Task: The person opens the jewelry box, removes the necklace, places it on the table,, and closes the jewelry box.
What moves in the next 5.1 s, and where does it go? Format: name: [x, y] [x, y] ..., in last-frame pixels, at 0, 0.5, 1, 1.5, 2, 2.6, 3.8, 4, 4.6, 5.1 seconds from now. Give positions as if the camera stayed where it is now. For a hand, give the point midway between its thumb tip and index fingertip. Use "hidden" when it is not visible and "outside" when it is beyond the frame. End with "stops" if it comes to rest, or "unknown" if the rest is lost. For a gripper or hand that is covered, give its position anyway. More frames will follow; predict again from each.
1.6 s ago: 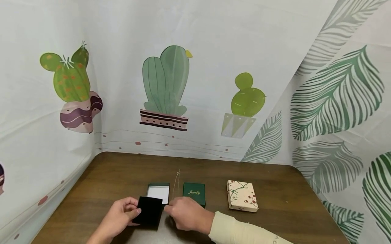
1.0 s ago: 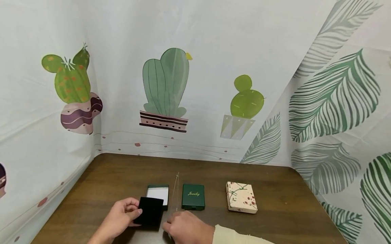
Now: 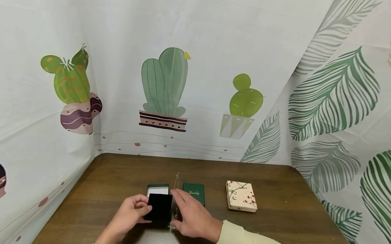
black foam insert: [159, 207] [164, 209] [165, 207] [166, 208] [167, 207] [169, 199] [166, 192] [165, 192] [161, 193] [159, 194]
left hand: [153, 208] [158, 209] [155, 201] [149, 191] [152, 198] [153, 196] stops
right hand: [171, 208] [166, 210] [167, 209] [169, 209] [170, 208] [171, 200] [168, 193] [166, 194] [164, 193] [161, 196]

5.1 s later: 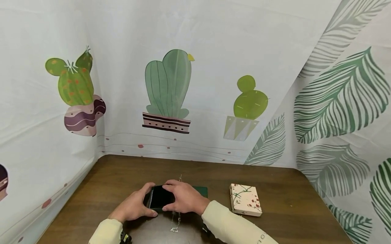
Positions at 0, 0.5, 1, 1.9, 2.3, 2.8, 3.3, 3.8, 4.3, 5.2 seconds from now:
right hand: [163, 198] [162, 199] [162, 201] [162, 204] [162, 204] [165, 199] [166, 201] [166, 201] [166, 201] [182, 199]

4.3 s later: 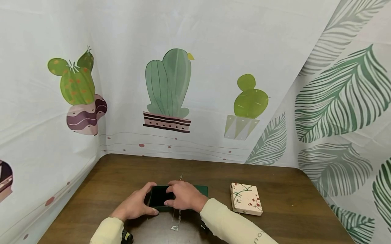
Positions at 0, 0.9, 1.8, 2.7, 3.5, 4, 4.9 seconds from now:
green jewelry box lid with gold lettering: [202, 190] [202, 190] [198, 199] [199, 200] [197, 197] [195, 196] [189, 197]
right hand: [167, 200] [183, 197] [202, 199] [203, 198] [201, 195] [199, 194] [194, 193]

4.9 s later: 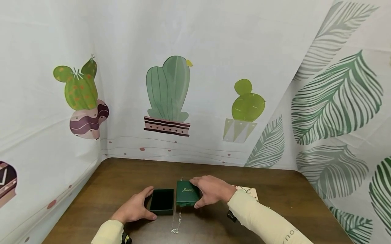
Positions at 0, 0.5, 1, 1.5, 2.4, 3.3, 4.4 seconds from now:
green jewelry box lid with gold lettering: [188, 193] [183, 192] [181, 192] [179, 194] [174, 196] [168, 198] [163, 199]
right hand: [193, 195] [189, 193] [187, 193] [185, 195] [180, 197] [174, 200] [169, 202]

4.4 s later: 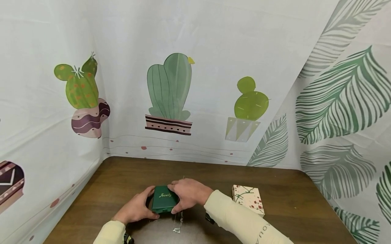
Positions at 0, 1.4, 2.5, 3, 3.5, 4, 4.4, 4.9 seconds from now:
green jewelry box lid with gold lettering: [164, 199] [164, 200] [164, 200] [163, 201] [163, 203] [163, 204] [168, 204] [171, 204]

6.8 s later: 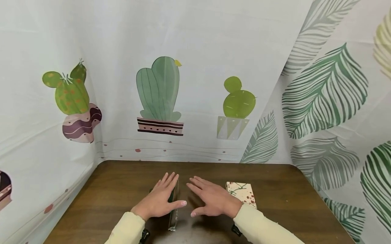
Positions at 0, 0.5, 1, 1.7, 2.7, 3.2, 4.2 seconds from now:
right hand: [190, 199] [201, 199] [214, 196] [229, 194] [244, 195] [244, 197] [240, 198]

